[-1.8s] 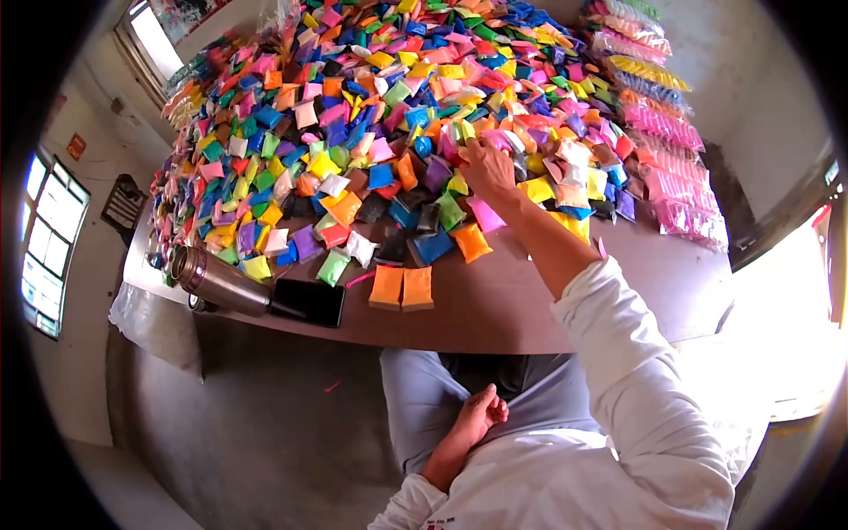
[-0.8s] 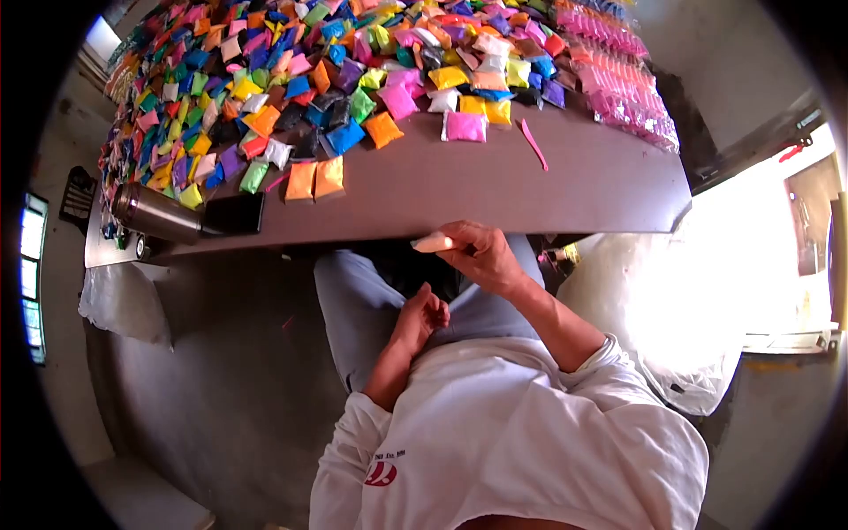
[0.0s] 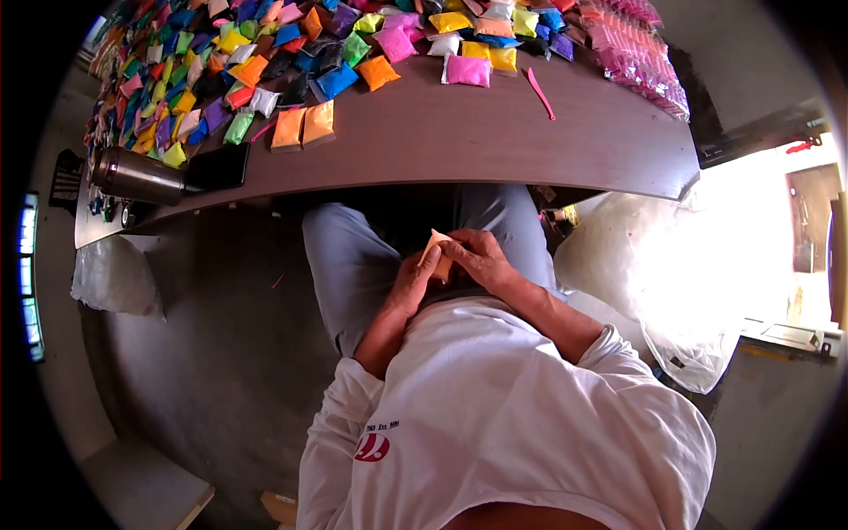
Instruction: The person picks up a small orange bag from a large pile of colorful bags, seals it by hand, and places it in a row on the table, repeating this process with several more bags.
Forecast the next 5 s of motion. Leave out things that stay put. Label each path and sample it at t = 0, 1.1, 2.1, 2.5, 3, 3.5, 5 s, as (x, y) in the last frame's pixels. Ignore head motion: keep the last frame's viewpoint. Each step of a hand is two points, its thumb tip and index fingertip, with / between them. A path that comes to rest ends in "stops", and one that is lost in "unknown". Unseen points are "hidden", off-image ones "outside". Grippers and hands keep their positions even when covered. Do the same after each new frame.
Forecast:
small light orange bag: (436, 254) (447, 243) (448, 240) (447, 242) (405, 141) (344, 115) (344, 117)
left hand: (435, 249)/(448, 256) (433, 247)/(447, 262) (437, 249)/(445, 273) (437, 251)/(445, 274) (437, 248)/(435, 275) (426, 244)/(428, 270) (418, 230)/(421, 254)
right hand: (445, 244)/(441, 243) (451, 233)/(443, 239) (443, 240)/(438, 244) (448, 235)/(445, 237) (411, 141)/(410, 121) (353, 113)/(352, 93) outside

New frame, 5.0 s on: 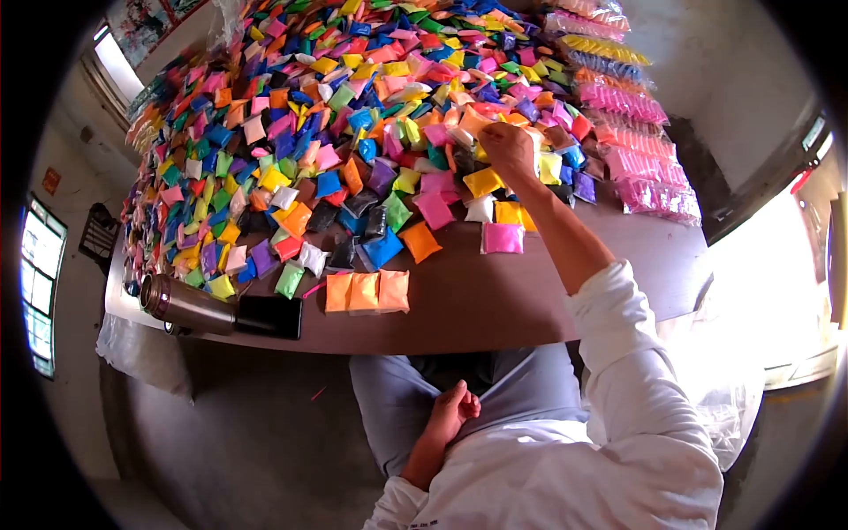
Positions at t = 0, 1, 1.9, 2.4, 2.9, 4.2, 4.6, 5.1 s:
small light orange bag: (476, 122) (479, 398) (497, 401) (498, 402) (479, 332) (424, 286) stops
left hand: (461, 382)/(465, 402) (470, 411)/(490, 417) (498, 422)/(500, 424) (492, 420)/(497, 425) (478, 406)/(478, 423) (472, 384)/(473, 401) (468, 383)/(470, 400) (453, 382)/(458, 398)
right hand: (485, 134)/(489, 138) (497, 419)/(492, 404) (496, 409)/(494, 408) (500, 407)/(494, 401) (483, 341)/(487, 323) (444, 256)/(443, 242) (473, 132)/(469, 125) (454, 121)/(445, 109)

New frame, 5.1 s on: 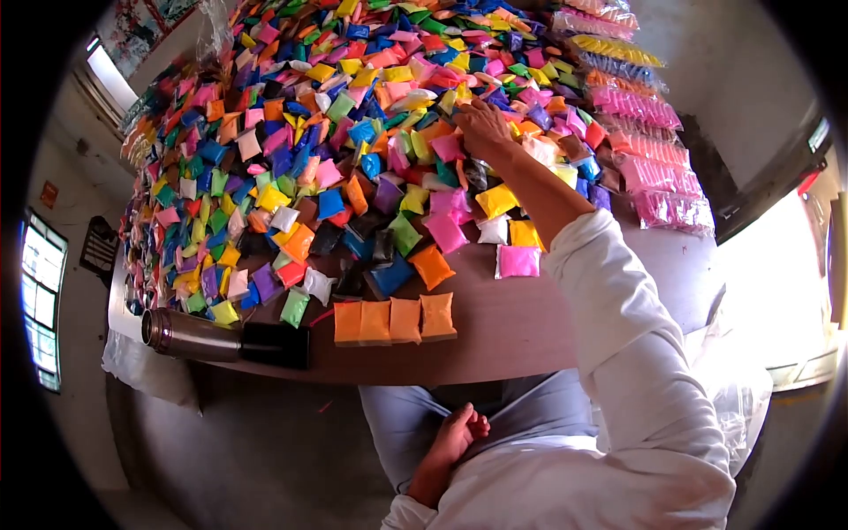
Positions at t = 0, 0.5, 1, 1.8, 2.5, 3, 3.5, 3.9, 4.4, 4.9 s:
small light orange bag: hidden (504, 215) (509, 405) (499, 413) (502, 413) (504, 408) (483, 317) (471, 311) stops
left hand: (467, 405)/(472, 420) (476, 403)/(479, 416) (479, 418)/(487, 433) (496, 428)/(501, 435) (495, 427)/(500, 437) (494, 426)/(498, 439) (486, 416)/(487, 433) stops
right hand: (463, 132)/(454, 118) (514, 219)/(508, 222) (520, 414)/(512, 399) (500, 412)/(493, 410) (503, 413)/(497, 411) (507, 423)/(509, 415) (487, 326)/(496, 292) (482, 317)/(488, 291) (505, 354)/(501, 347) (494, 341)/(494, 325)

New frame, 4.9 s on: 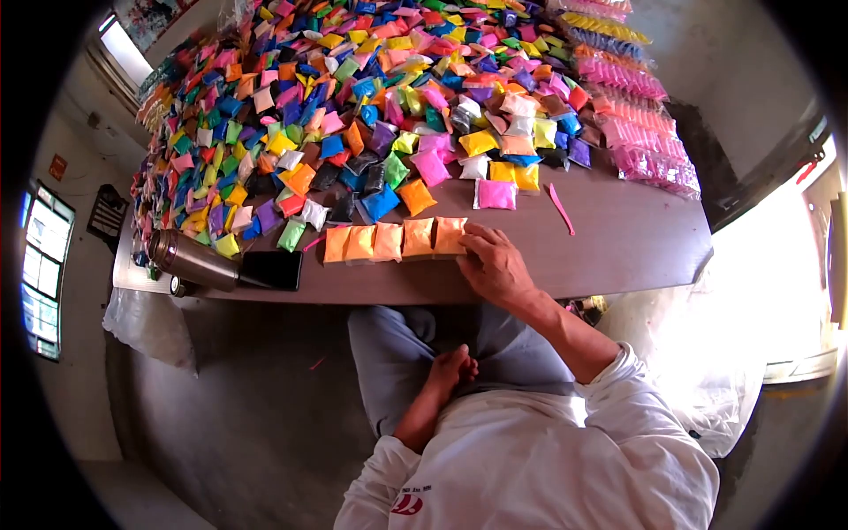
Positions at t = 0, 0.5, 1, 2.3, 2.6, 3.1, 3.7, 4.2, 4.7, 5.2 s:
small light orange bag: hidden hidden hidden hidden hidden (512, 46) (515, 216) (510, 258) (511, 314) (498, 341)
left hand: (465, 345)/(466, 365) (466, 341)/(466, 361) (466, 339)/(467, 357) (390, 321)/(386, 321) (390, 323)/(384, 314) (391, 321)/(383, 314) (408, 324)/(403, 331) (459, 345)/(446, 352) (466, 349)/(456, 359) (460, 350)/(467, 366)
right hand: (467, 256)/(467, 241) (469, 280)/(479, 287) (469, 281)/(478, 287) (459, 54)/(462, 50) (463, 73)/(467, 64) (524, 35)/(512, 34) (511, 206)/(498, 205) (511, 254)/(499, 240) (521, 301)/(491, 297) (499, 336)/(490, 322)

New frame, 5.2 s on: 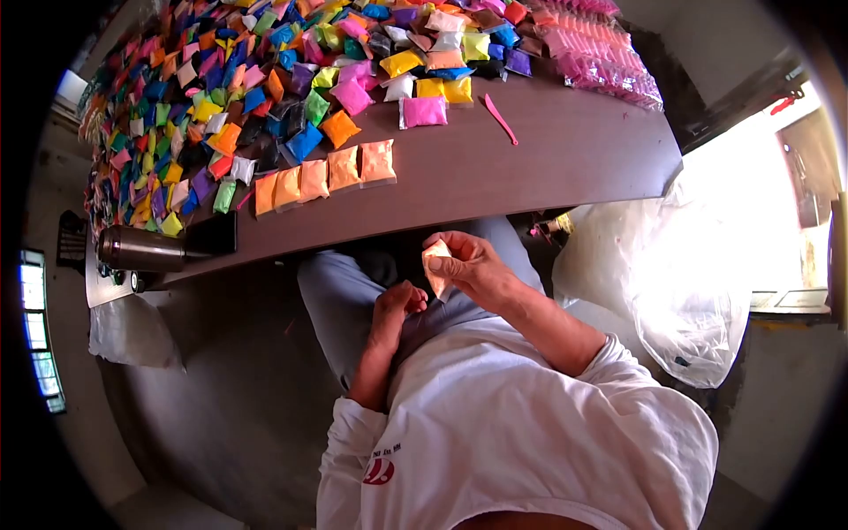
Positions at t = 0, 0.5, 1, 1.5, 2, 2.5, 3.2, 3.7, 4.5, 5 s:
small light orange bag: (436, 266) (435, 268) (438, 275) (438, 273) (443, 278) (443, 279) (444, 278) (446, 280) (414, 155) (410, 154)
left hand: (405, 284)/(417, 300) (421, 287)/(439, 294) (434, 292)/(444, 299) (438, 293)/(444, 300) (443, 295)/(447, 301) (444, 296)/(448, 303) (444, 296)/(449, 305) (446, 298)/(447, 309) (406, 284)/(414, 301) (411, 276)/(418, 291)
right hand: (434, 260)/(426, 246) (423, 272)/(436, 258) (431, 266)/(432, 262) (434, 273)/(431, 273) (439, 277)/(435, 279) (444, 279)/(436, 280) (442, 272)/(441, 276) (443, 279)/(442, 279) (418, 152)/(421, 125) (426, 123)/(428, 113)

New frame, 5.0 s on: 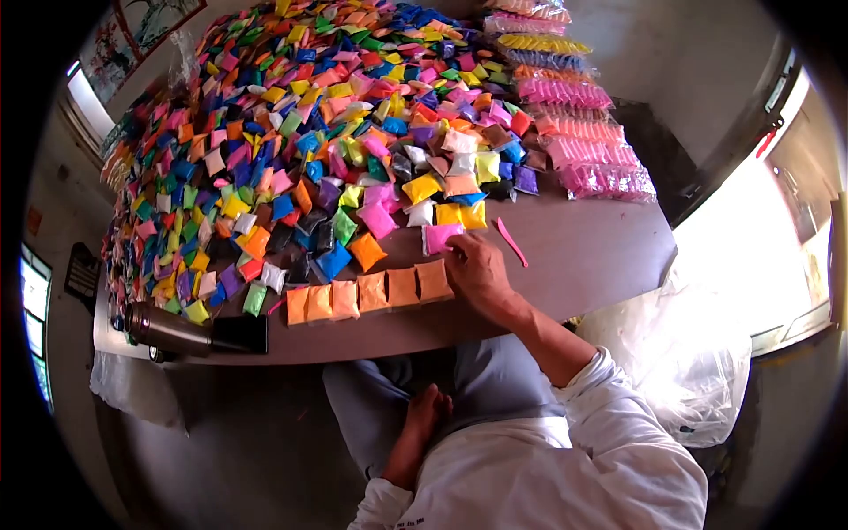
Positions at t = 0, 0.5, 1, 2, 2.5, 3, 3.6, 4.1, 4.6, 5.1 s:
small light orange bag: (461, 184) (461, 180) (487, 251) (450, 383) stops
right hand: (448, 254)/(450, 244) (459, 181)/(463, 170) (491, 245)/(480, 246) (453, 381)/(448, 374) (453, 388)/(448, 387) (447, 395)/(445, 399) (449, 388)/(446, 376) (444, 395)/(449, 387) (448, 388)/(449, 388) (446, 386)/(445, 386)

